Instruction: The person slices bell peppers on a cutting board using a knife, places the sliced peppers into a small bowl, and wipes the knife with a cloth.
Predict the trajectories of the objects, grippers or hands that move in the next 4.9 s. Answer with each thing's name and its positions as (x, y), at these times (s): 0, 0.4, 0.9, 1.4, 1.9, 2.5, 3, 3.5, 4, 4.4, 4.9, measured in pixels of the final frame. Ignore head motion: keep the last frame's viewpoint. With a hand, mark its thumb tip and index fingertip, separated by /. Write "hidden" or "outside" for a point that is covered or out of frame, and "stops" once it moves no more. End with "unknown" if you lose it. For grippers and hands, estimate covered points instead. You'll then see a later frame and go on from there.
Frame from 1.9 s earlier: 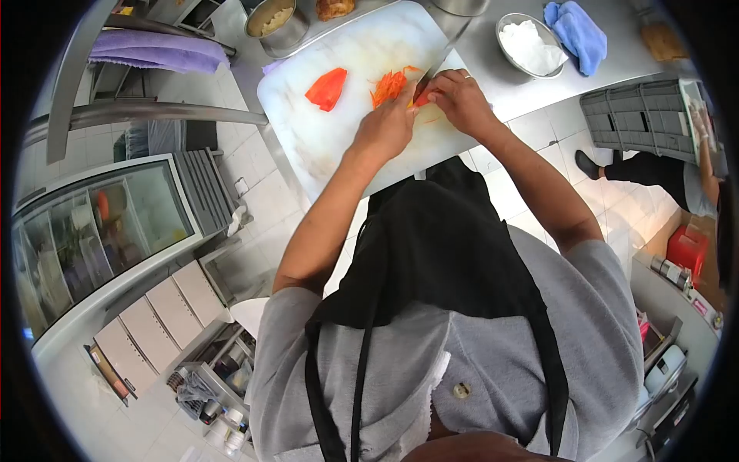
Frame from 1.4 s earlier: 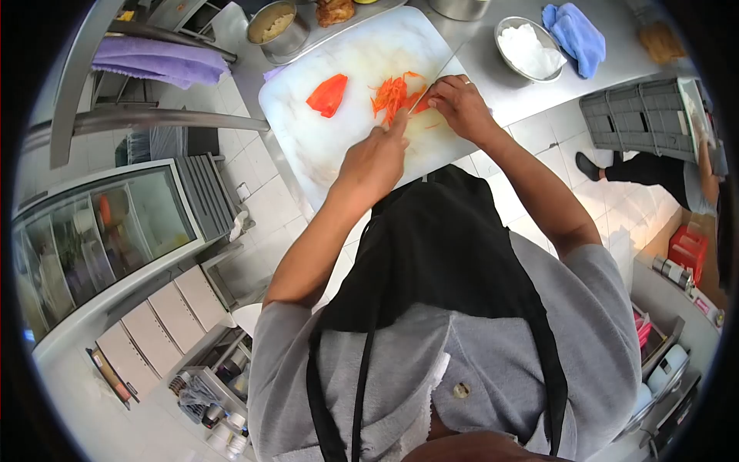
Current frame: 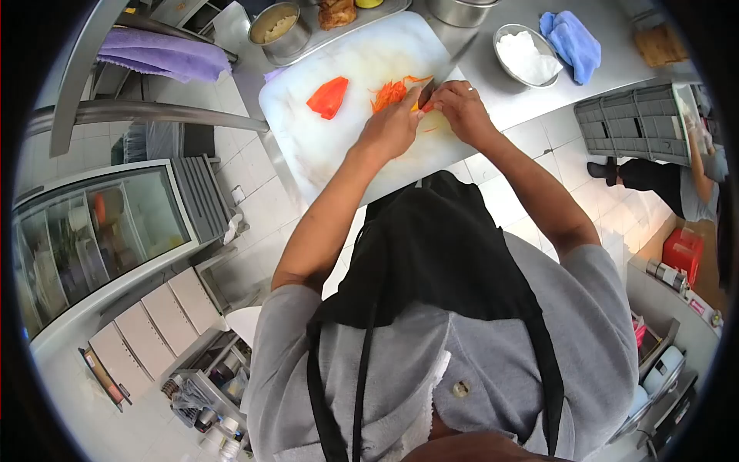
kitchen knife with yellow handle: (434, 83) (438, 85) (427, 100) (440, 83) (445, 86) (449, 83) (451, 75) (446, 87) (449, 83) stops
left hand: (419, 114)/(416, 87) (419, 116)/(419, 90) (411, 138)/(408, 109) (429, 118)/(425, 87) (423, 131)/(419, 101) (431, 130)/(426, 100) (433, 110)/(427, 83) (422, 128)/(417, 100) (427, 121)/(422, 95) (436, 115)/(431, 86) (440, 122)/(432, 94)
right hand: (438, 105)/(434, 98) (440, 106)/(435, 99) (443, 107)/(437, 101) (446, 107)/(439, 103) (451, 101)/(444, 98) (452, 105)/(446, 102) (446, 104)/(441, 100) (450, 102)/(445, 95) stops

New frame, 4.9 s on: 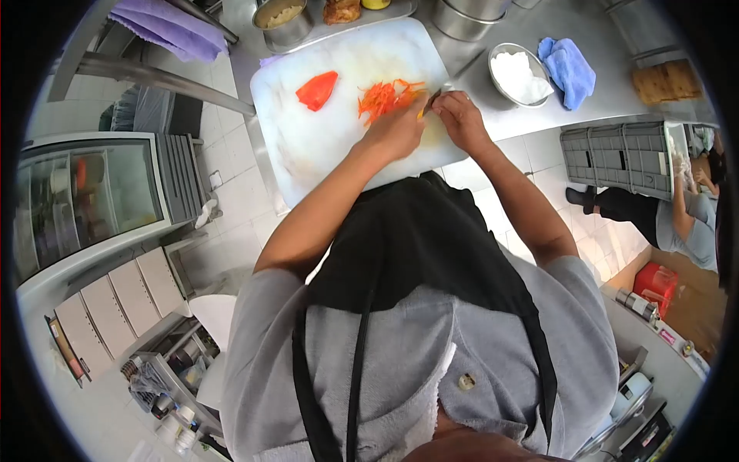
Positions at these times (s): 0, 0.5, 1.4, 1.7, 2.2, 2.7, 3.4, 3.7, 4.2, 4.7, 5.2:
kitchen knife with yellow handle: (442, 89) (424, 81) (418, 85) (430, 75) (429, 75) (426, 86) (393, 78) (402, 87) (405, 86) (413, 77) (412, 77)
bunch of orange-red pepper strips: (382, 98) (395, 97) (390, 99) (384, 93) (383, 89) (388, 93) (389, 106) (386, 102) (385, 99) (392, 100) (404, 105)
left hand: (423, 126)/(419, 99) (402, 118)/(401, 91) (390, 128)/(390, 97) (407, 115)/(407, 88) (412, 100)/(410, 75) (402, 120)/(401, 95) (373, 125)/(365, 96) (380, 133)/(373, 103) (389, 130)/(382, 104) (395, 112)/(389, 83) (394, 112)/(392, 82)
right hand: (439, 110)/(436, 105) (442, 113)/(439, 107) (422, 100)/(421, 97) (422, 102)/(421, 98) (421, 103)/(420, 98) (424, 101)/(423, 99) (413, 101)/(399, 90) (410, 101)/(406, 96) (409, 103)/(408, 98) (411, 101)/(409, 98) (429, 99)/(426, 93)

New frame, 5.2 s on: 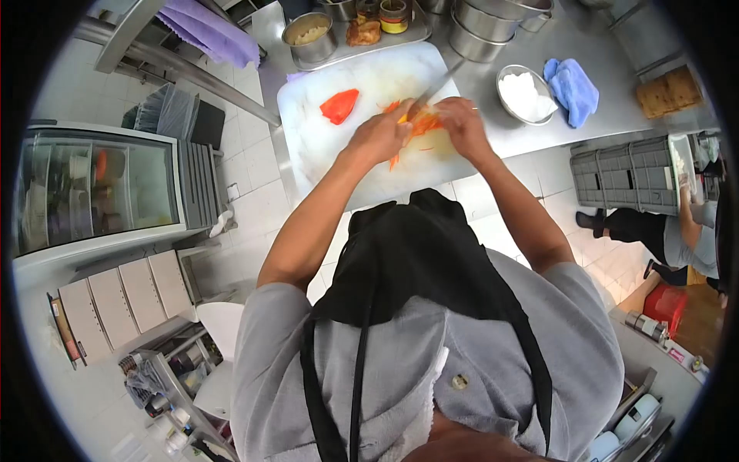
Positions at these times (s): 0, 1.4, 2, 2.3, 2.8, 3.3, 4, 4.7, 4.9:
kitchen knife with yellow handle: (426, 95) (407, 106) (422, 106) (427, 106) (425, 111) (425, 114) (428, 110) (432, 104) (424, 115)
large red bell pepper piece: (339, 106) (432, 134) stops
bunch of orange-red pepper strips: (419, 121) (396, 112) stops
left hand: (409, 126)/(408, 100) (385, 149)/(380, 124) (400, 148)/(400, 122) (403, 143)/(405, 118) (402, 140)/(403, 115) (402, 152)/(403, 126) (405, 152)/(405, 125) (412, 141)/(413, 115) (403, 155)/(403, 126)
right hand: (442, 116)/(439, 110) (437, 135)/(435, 125) (430, 135)/(424, 124) (429, 137)/(422, 124) (431, 136)/(426, 123) stops

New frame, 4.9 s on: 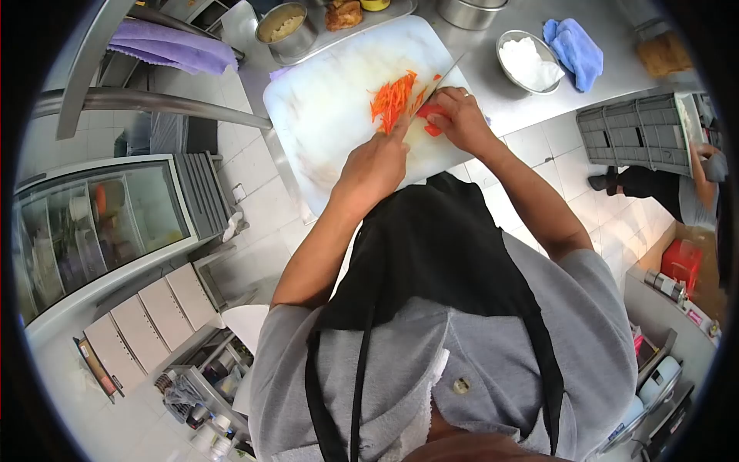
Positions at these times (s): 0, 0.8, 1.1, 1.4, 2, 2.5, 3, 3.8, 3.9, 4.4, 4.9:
kitchen knife with yellow handle: (424, 99) (439, 76) (441, 81) (439, 85) (432, 104) (440, 93) (440, 89) (435, 103) (445, 85) (440, 96) (446, 90)
left hand: (407, 145)/(403, 113) (424, 117)/(419, 86) (420, 127)/(419, 92) (425, 123)/(424, 93) (413, 155)/(411, 121) (422, 137)/(420, 104) (420, 134)/(420, 100) (416, 155)/(414, 123) (425, 131)/(424, 100) (426, 142)/(422, 109) (428, 140)/(424, 106)
right hand: (432, 118)/(430, 103) (436, 118)/(433, 108) (440, 119)/(437, 105) (439, 119)/(436, 105) (441, 117)/(439, 104) stops

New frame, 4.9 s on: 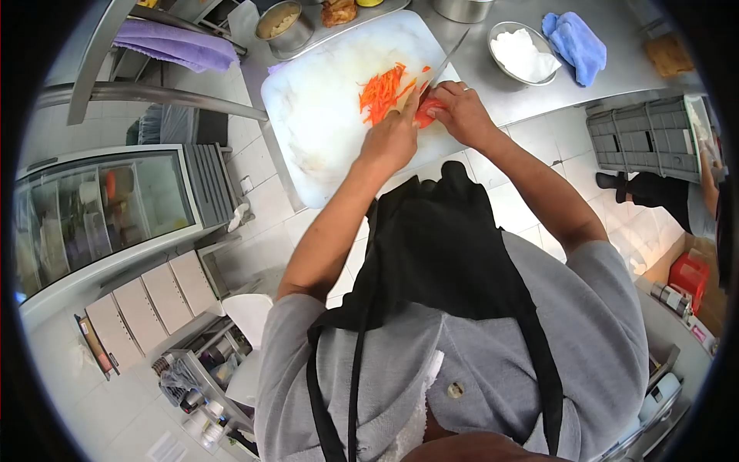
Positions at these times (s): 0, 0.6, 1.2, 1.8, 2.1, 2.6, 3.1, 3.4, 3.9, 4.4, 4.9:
kitchen knife with yellow handle: (431, 80) (425, 100) (429, 84) (423, 100) (428, 84) (421, 101) (422, 101) (428, 93) (426, 103) stops
left hand: (412, 130)/(409, 96) (407, 152)/(404, 118) (416, 134)/(412, 99) (408, 154)/(403, 117) (412, 131)/(408, 95) (409, 156)/(405, 118) (410, 156)/(405, 120) (412, 147)/(408, 110) (410, 158)/(407, 122) (417, 150)/(412, 115) (416, 151)/(410, 115)

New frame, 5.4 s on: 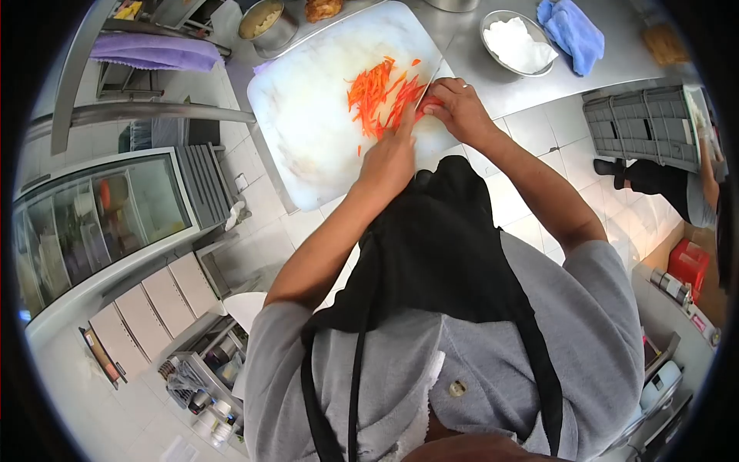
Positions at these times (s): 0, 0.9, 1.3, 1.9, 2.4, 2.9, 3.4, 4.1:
kitchen knife with yellow handle: (424, 90) (428, 86) (433, 82) (434, 82) (440, 72) (433, 77) (435, 83) (429, 84)
left hand: (415, 141)/(408, 106) (417, 141)/(411, 104) (419, 134)/(414, 98) (423, 120)/(416, 85) (425, 112)/(420, 76) (421, 114)/(416, 78) (420, 133)/(413, 95) (415, 138)/(406, 100)
right hand: (428, 109)/(430, 96) (434, 109)/(432, 98) (435, 107)/(434, 98) (440, 97)/(435, 92) (439, 100)/(437, 96) (441, 101)/(437, 97) stops

